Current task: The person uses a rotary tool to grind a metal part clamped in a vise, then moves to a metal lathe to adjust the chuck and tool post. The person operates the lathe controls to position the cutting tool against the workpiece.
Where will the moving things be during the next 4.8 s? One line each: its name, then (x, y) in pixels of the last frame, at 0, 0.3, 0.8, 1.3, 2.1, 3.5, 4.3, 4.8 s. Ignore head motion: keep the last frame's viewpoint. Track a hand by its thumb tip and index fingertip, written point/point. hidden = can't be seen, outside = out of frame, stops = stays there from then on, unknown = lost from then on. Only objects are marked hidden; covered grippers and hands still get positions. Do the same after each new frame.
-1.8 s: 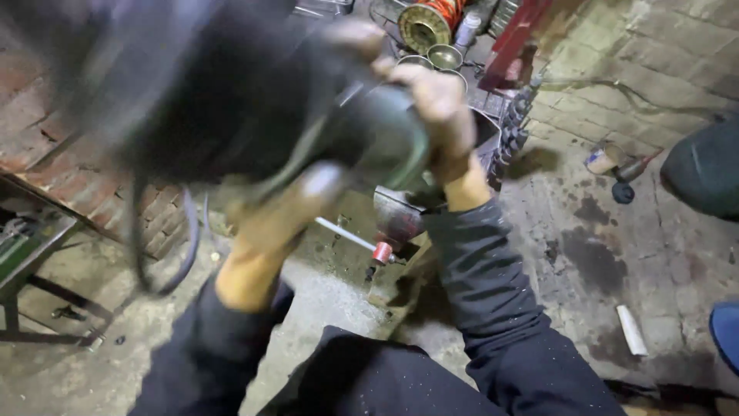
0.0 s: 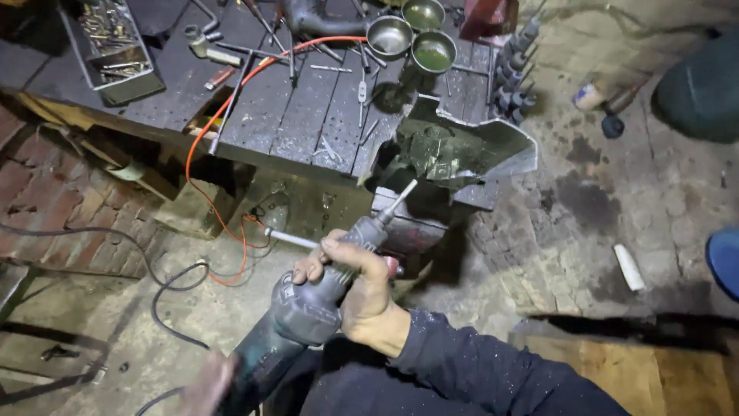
teal and gray die grinder: (303, 310) (299, 278) (288, 238) (292, 205) (265, 177) (280, 177) (280, 174) (277, 170)
right hand: (330, 250)/(333, 262) (339, 206)/(334, 231) (342, 184)/(331, 184) (355, 166)/(345, 168) (343, 158)/(336, 168) (344, 140)/(346, 153) (353, 142)/(355, 160) (351, 139)/(356, 154)

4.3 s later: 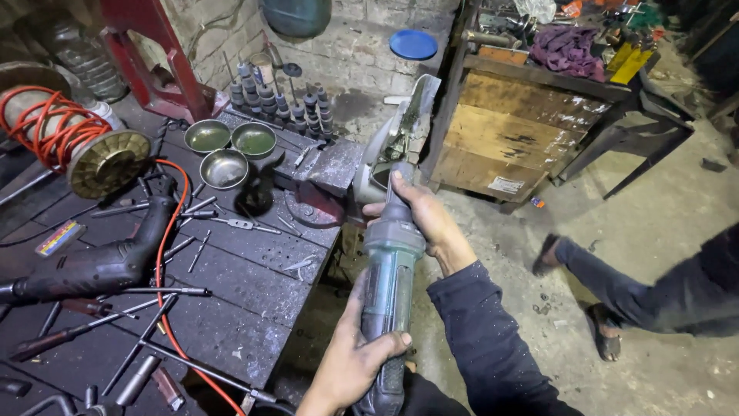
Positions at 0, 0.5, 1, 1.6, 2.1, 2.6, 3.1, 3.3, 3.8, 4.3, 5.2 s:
right hand: (391, 173)/(382, 191) (390, 173)/(380, 188) (390, 174)/(378, 187) (393, 174)/(380, 190) (393, 174)/(381, 189) (396, 173)/(384, 189) (395, 171)/(385, 189) (393, 171)/(388, 187) (381, 185)/(404, 183) (389, 181)/(416, 181) (390, 180)/(392, 181)

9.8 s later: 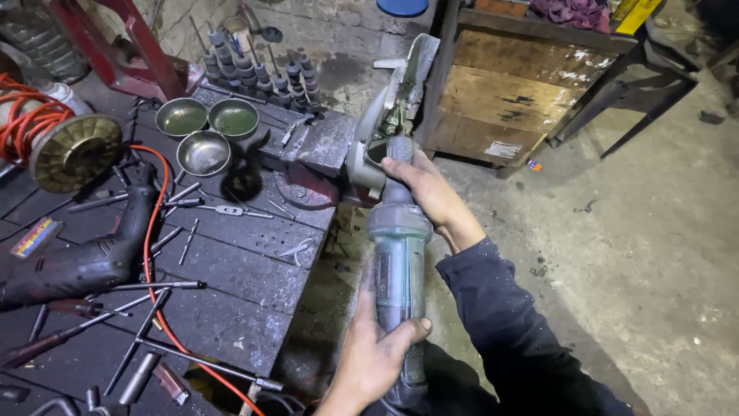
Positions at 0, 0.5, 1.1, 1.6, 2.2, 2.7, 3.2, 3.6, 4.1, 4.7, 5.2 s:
left hand: (422, 324)/(370, 258) (414, 329)/(366, 253) (416, 327)/(365, 252) (418, 326)/(367, 256) (417, 326)/(367, 255) (424, 325)/(369, 257) (428, 326)/(368, 256) (434, 315)/(371, 252) (432, 323)/(373, 252) stops
right hand: (385, 160)/(383, 165) (387, 163)/(393, 158) (385, 162)/(388, 158) (385, 161)/(394, 158) (386, 161)/(396, 155) (387, 162)/(385, 161) (389, 163)/(391, 162) (381, 155)/(382, 150) (388, 159)/(402, 144) (386, 161)/(397, 151) (388, 162)/(389, 156)

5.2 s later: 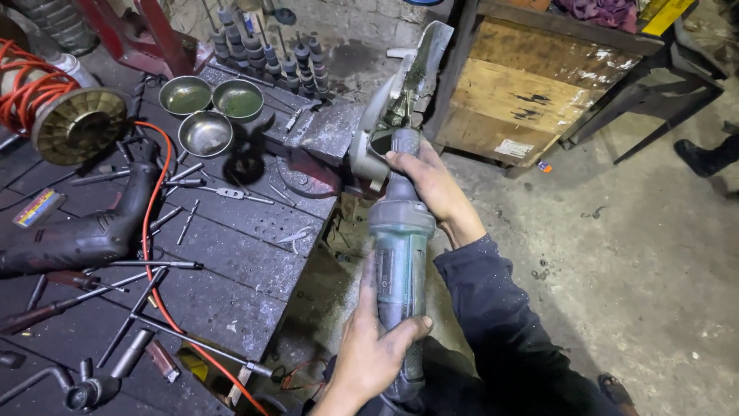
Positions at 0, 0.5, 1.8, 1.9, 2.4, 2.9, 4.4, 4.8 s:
left hand: (425, 323)/(368, 251) (437, 321)/(376, 250) (436, 325)/(374, 251) (436, 325)/(375, 252) (435, 323)/(374, 250) (439, 324)/(373, 252) stops
right hand: (390, 153)/(393, 148) (393, 156)/(399, 156) (392, 163)/(398, 161) (392, 161)/(399, 159) (391, 160)/(399, 155) stops

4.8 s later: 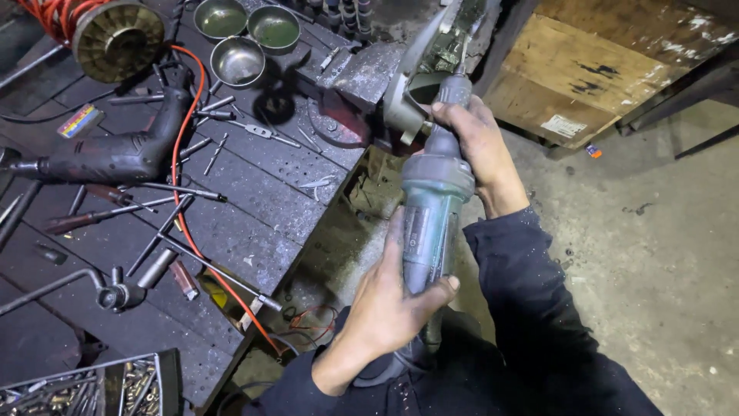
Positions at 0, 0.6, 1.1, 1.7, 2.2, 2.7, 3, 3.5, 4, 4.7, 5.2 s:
teal and gray die grinder: (436, 186) (426, 212) (438, 204) (439, 193) (429, 211) (365, 280) (317, 302) (260, 244) (257, 201) (269, 178) (269, 178)
left hand: (453, 285)/(394, 206) (442, 306)/(390, 225) (471, 291)/(407, 220) (470, 284)/(413, 216) (454, 302)/(402, 221) (384, 354)/(349, 286) (346, 367)/(317, 313) (296, 281)/(271, 282) (282, 233)/(232, 222) (466, 65)/(416, 4) (441, 72)/(423, 22)
right hand: (432, 107)/(439, 105) (432, 128)/(436, 125) (431, 121)/(429, 134) (432, 113)/(429, 124) (429, 129)/(434, 131) (376, 198)/(392, 197) (314, 234)/(330, 220) (355, 241)/(346, 233) (411, 209)/(404, 213) (414, 196)/(402, 217) (412, 216)/(414, 222)

